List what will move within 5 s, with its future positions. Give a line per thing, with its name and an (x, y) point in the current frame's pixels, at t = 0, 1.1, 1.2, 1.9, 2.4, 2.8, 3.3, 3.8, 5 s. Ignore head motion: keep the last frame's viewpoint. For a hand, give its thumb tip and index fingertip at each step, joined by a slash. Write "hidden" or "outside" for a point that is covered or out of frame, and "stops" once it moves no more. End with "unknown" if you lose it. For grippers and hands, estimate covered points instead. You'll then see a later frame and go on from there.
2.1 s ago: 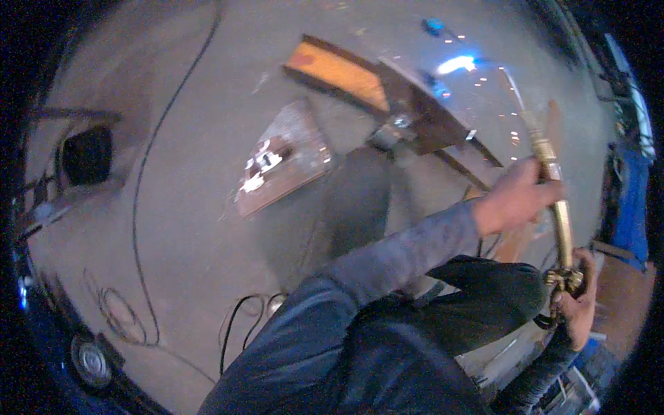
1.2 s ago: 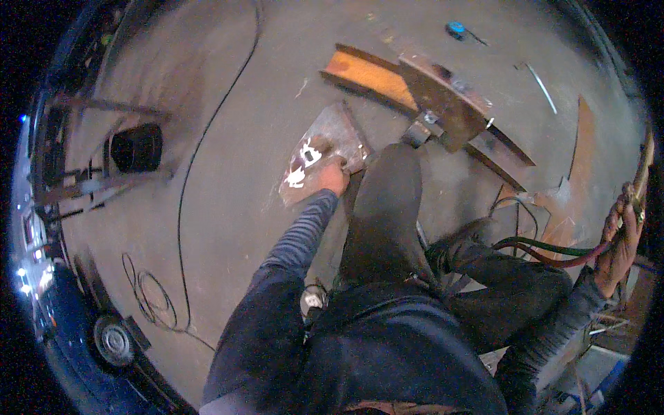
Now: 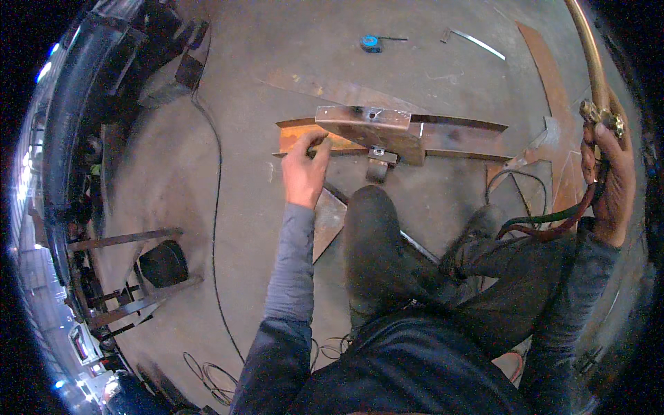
brass gas cutting torch: (586, 36) (584, 48) (583, 45) (517, 11) (443, 19) outside (403, 86) (423, 116) (418, 122)
small metal pin: (314, 148) (367, 111) (369, 114) hidden hidden (353, 244) (346, 251) stops
left hand: (329, 144)/(324, 134) (366, 114)/(363, 107) (364, 111)/(360, 104) (341, 247)/(342, 244) (350, 247)/(350, 241) (354, 246)/(353, 239) (397, 141)/(392, 119) (426, 114)/(429, 121) (419, 116)/(425, 125)
right hand: (599, 122)/(593, 96) (595, 122)/(589, 92) (594, 122)/(589, 92) (562, 137)/(564, 83) (518, 146)/(516, 80) (507, 125)/(492, 49) (509, 179)/(492, 115) (526, 185)/(530, 146) (519, 173)/(520, 145)

